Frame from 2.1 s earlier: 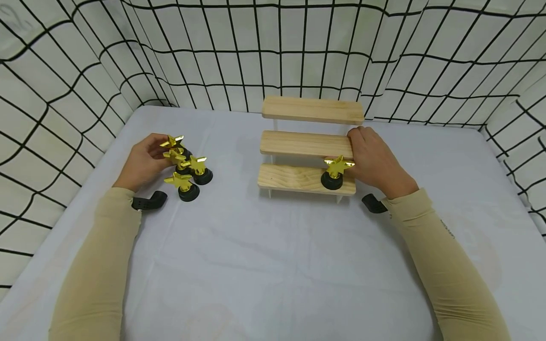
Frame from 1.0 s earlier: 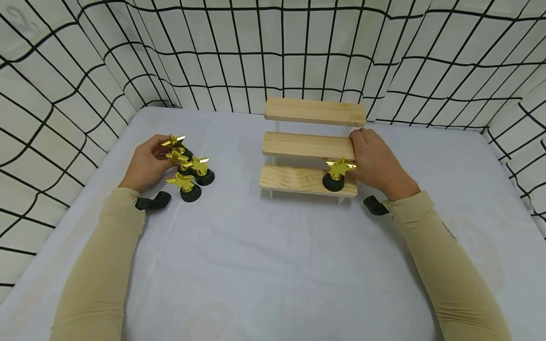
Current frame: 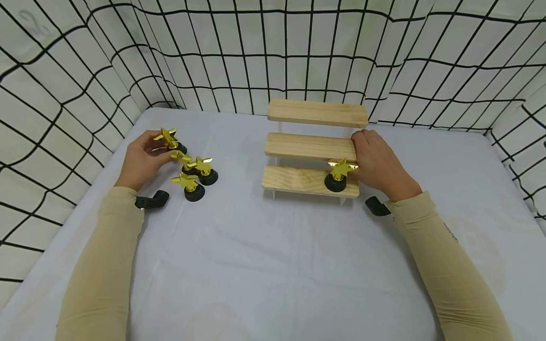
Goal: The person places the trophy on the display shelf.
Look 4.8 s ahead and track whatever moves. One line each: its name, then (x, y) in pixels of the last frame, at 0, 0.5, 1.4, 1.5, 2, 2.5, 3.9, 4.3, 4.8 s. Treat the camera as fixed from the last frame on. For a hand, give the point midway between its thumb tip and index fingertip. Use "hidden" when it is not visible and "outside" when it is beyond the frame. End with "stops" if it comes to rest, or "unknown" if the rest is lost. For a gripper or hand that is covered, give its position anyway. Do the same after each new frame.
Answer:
gold star trophy with black base: (171, 141) (169, 138) (162, 128) (162, 127) (169, 127) (184, 130) (226, 150) (242, 158) (261, 163)
left hand: (164, 144) (163, 142) (156, 131) (156, 130) (161, 131) (175, 133) (218, 153) (233, 161) (252, 166)

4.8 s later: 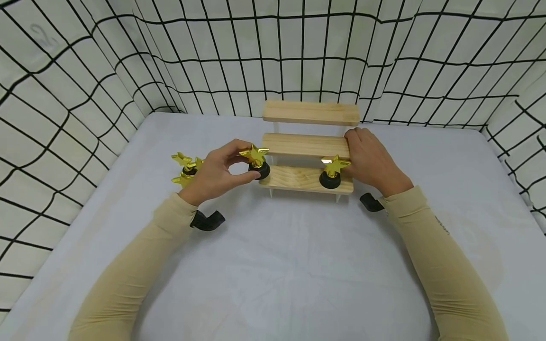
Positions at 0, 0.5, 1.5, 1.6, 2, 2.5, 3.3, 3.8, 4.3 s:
gold star trophy with black base: (257, 162) (274, 171) (285, 169) stops
left hand: (248, 165) (265, 172) (275, 169) (276, 169) (276, 169) (274, 168) (244, 149) (204, 132) (181, 134)

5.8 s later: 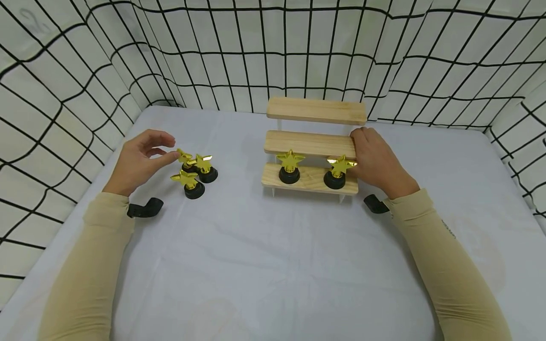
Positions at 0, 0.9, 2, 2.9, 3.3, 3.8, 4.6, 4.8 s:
gold star trophy with black base: (187, 160) (187, 160) (185, 159) (185, 159) (181, 159) (170, 153) (163, 144) (164, 141)
left hand: (168, 148) (175, 158) (177, 164) (177, 165) (176, 162) (167, 154) (159, 145) (160, 143)

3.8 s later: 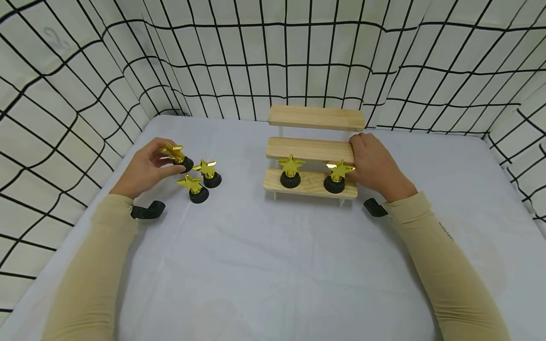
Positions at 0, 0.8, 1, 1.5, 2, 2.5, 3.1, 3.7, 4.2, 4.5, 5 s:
gold star trophy with black base: (177, 157) (170, 148) (172, 145) (184, 136) (208, 130) (234, 124) (261, 126) (285, 127) (307, 128) (318, 131) (328, 133)
left hand: (174, 160) (166, 150) (167, 149) (179, 140) (203, 133) (228, 127) (254, 128) (278, 127) (301, 130) (311, 132) (322, 135)

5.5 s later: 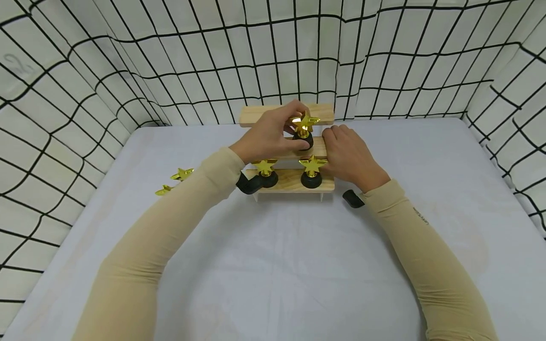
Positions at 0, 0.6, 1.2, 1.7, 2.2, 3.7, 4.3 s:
left hand: (299, 133) (307, 135) (308, 138) (306, 139) (294, 135) (205, 126) (180, 141)

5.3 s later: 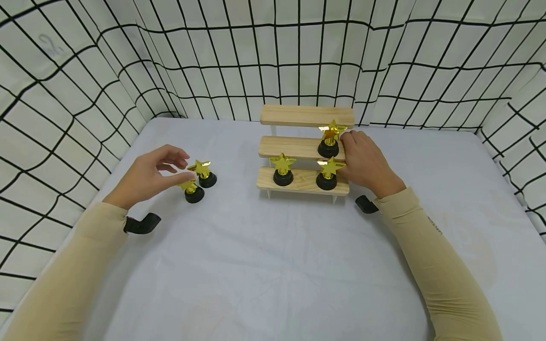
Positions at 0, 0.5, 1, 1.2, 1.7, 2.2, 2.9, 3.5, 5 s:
left hand: (182, 169) (181, 179) (182, 184) (183, 185) (185, 188) stops

